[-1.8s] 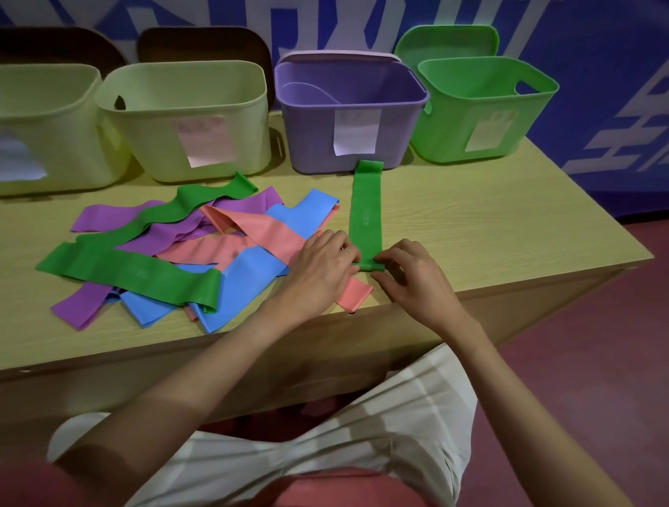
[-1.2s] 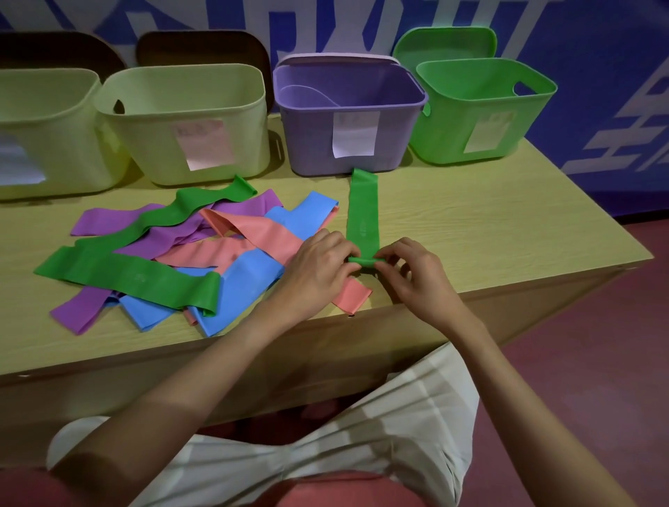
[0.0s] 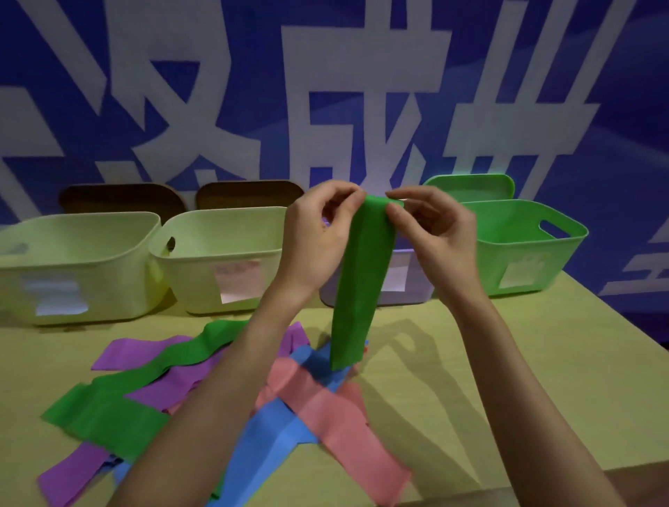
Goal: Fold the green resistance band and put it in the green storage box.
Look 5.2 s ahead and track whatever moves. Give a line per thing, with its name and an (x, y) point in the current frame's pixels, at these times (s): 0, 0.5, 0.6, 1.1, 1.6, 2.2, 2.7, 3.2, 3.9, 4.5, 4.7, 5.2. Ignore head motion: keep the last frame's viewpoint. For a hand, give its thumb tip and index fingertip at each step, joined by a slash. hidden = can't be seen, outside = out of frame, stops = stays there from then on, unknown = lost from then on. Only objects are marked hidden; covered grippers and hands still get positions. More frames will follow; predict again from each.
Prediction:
green resistance band: (361, 277) (331, 245) (326, 245) (322, 241) (313, 248) (318, 247) (314, 244) (320, 239) (311, 242) (312, 237) (313, 224) (316, 223)
left hand: (358, 194)/(363, 191) (319, 190)/(325, 192) (324, 194)/(325, 186) (315, 191)/(321, 188) (307, 191)/(311, 186) (301, 190)/(308, 185) (301, 198)/(310, 196) (301, 193)/(310, 196) (302, 186)/(309, 205) (303, 191)/(312, 197) (308, 195)/(312, 188) (311, 197)/(312, 184)
right hand: (388, 209)/(388, 198) (341, 201)/(341, 192) (341, 196)/(341, 190) (337, 201)/(338, 184) (329, 203)/(330, 184) (324, 205)/(325, 190) (322, 207)/(321, 194) (325, 201)/(324, 188) (325, 202)/(323, 193) (325, 203)/(324, 193) (334, 200)/(329, 195) (334, 198)/(331, 193)

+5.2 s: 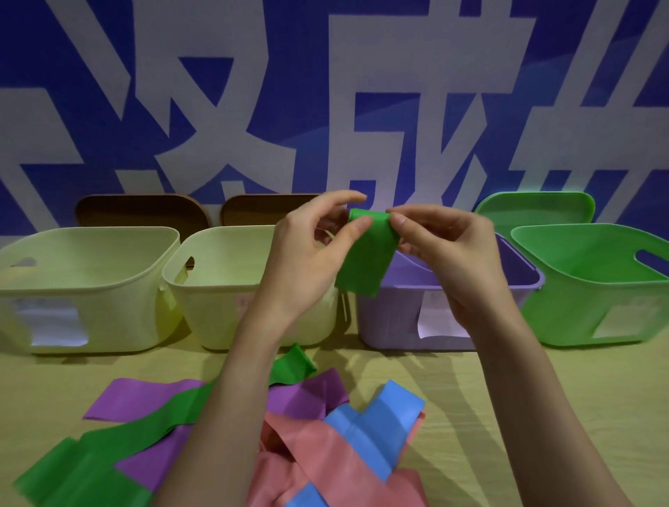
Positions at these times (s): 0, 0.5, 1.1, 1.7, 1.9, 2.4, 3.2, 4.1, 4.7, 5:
green resistance band: (369, 251) (368, 244) (359, 240) (363, 240) (369, 234) (359, 233) (349, 243) (391, 228) (541, 264) (584, 252)
left hand: (364, 217)/(366, 200) (359, 208)/(364, 200) (340, 196)/(352, 198) (355, 202)/(361, 189) (358, 199)/(362, 207) (342, 196)/(341, 230) (326, 193)/(341, 228) (356, 190)/(374, 251) (495, 288)/(496, 265) (536, 281)/(519, 264)
right hand: (394, 219)/(390, 213) (390, 220)/(390, 202) (382, 223)/(382, 192) (390, 223)/(386, 209) (400, 220)/(382, 211) (380, 225)/(375, 204) (357, 244)/(357, 222) (397, 244)/(391, 223) (560, 259)/(540, 250) (601, 283)/(577, 239)

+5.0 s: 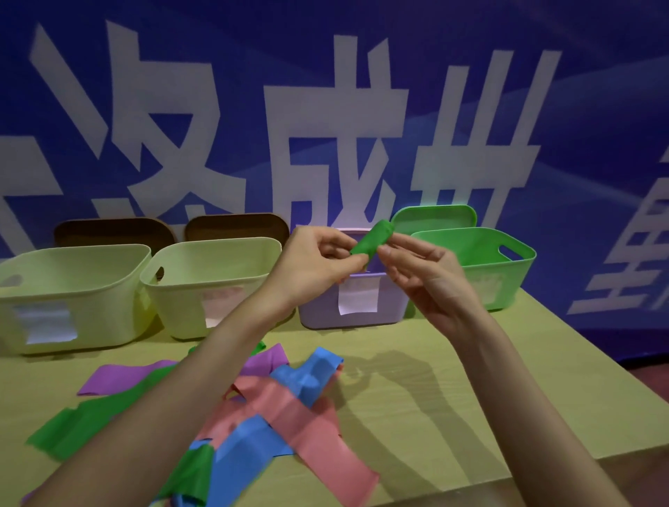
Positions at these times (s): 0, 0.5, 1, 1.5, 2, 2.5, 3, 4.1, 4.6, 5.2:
green resistance band: (372, 239) (416, 234) (471, 209) (467, 256) (469, 277) (469, 278) (463, 264) hidden hidden hidden
green resistance band: (82, 434) (82, 434) (82, 434) (82, 434) (82, 434) (82, 434) (82, 434) (82, 434) (118, 450) (138, 428)
left hand: (367, 258)/(362, 250) (408, 253)/(392, 244) (450, 239)/(436, 226) (435, 261)/(416, 238) (437, 261)/(416, 245) (437, 262)/(410, 248) (397, 240)/(387, 219) (96, 482)/(106, 435) (17, 441)/(35, 414) (29, 427)/(31, 402)
right hand: (382, 254)/(380, 234) (420, 245)/(424, 229) (472, 210)/(475, 203) (463, 256)/(473, 249) (461, 272)/(470, 269) (460, 279)/(472, 267) (432, 227)/(450, 223) (192, 494)/(189, 437) (180, 476)/(180, 438) (207, 418)/(207, 415)

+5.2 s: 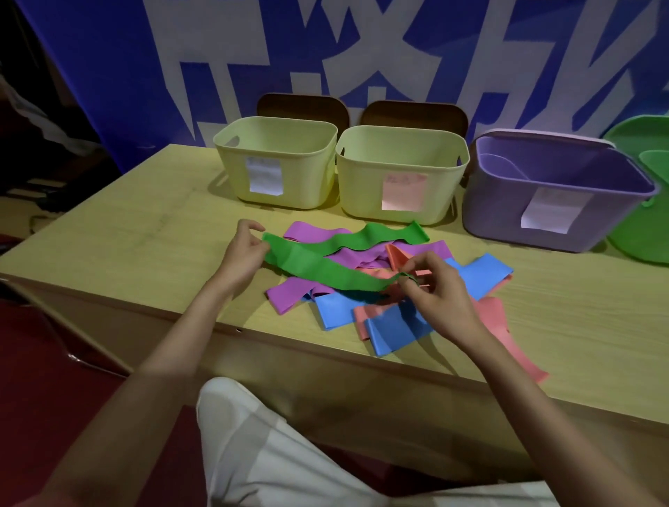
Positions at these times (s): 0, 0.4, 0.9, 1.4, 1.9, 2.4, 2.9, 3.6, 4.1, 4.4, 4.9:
green resistance band: (329, 272) (358, 266) (360, 262) (404, 257) (564, 297) (564, 326) (573, 321) stops
left hand: (265, 247)/(264, 231) (265, 252)/(271, 248) (279, 249)/(284, 245) (339, 196)/(329, 191) (556, 220)/(556, 215) (578, 257)/(584, 243) (557, 381)/(559, 366) (562, 377)/(559, 373) (560, 378)/(566, 361) (557, 377)/(555, 366) (557, 378)/(552, 365)
right hand: (399, 278)/(403, 274) (438, 255)/(433, 267) (444, 271)/(435, 272) (495, 287)/(487, 270) (630, 319)/(613, 314) (583, 369)/(574, 376) (582, 375)/(589, 380) (598, 403)/(574, 377) (583, 387)/(578, 375) (578, 382)/(571, 374) (574, 386)/(566, 379)

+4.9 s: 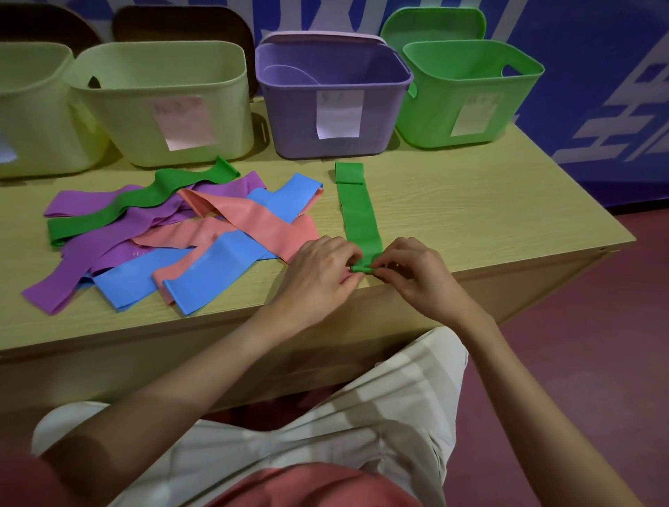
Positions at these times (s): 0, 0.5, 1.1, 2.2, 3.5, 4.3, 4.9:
left hand: (361, 270)/(357, 260) (361, 261)/(356, 262) (360, 258)/(357, 258) (363, 254)/(358, 253) (362, 250)/(360, 242) (363, 254)/(357, 244) (358, 244)/(356, 240)
right hand: (376, 271)/(371, 267) (373, 274)/(375, 266) (376, 263)/(378, 260) (376, 263)/(378, 256) (380, 255)/(376, 248) (377, 250)/(376, 246) (375, 250)/(377, 240)

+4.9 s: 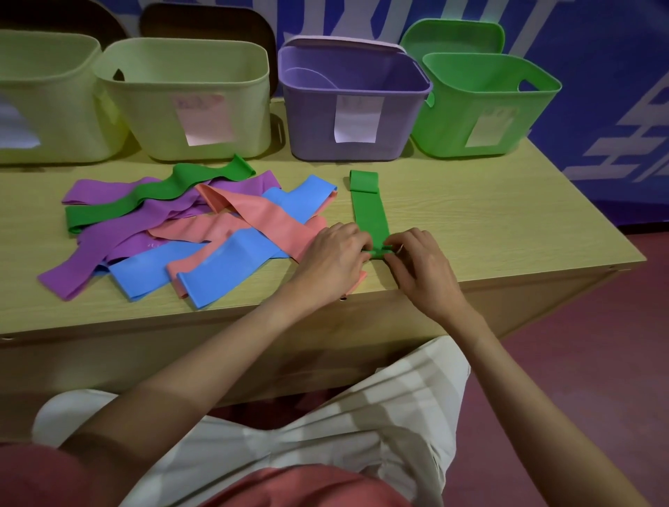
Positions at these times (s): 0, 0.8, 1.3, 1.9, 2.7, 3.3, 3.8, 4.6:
green resistance band: (369, 213) (369, 209) (368, 209) (368, 208) (367, 203) (368, 199) (366, 206) (368, 216)
left hand: (370, 249)/(369, 244) (370, 242)/(368, 234) (368, 239)/(366, 233) (364, 242)/(360, 236) (363, 226)/(360, 226) (366, 225)/(359, 218) (364, 234)/(354, 224) (366, 235)/(358, 227)
right hand: (387, 255)/(388, 245) (387, 245)/(388, 239) (385, 245)/(386, 239) (384, 241)/(387, 236) (385, 230)/(385, 223) (380, 232)/(384, 219) (380, 233)/(380, 226) (378, 246)/(380, 234)

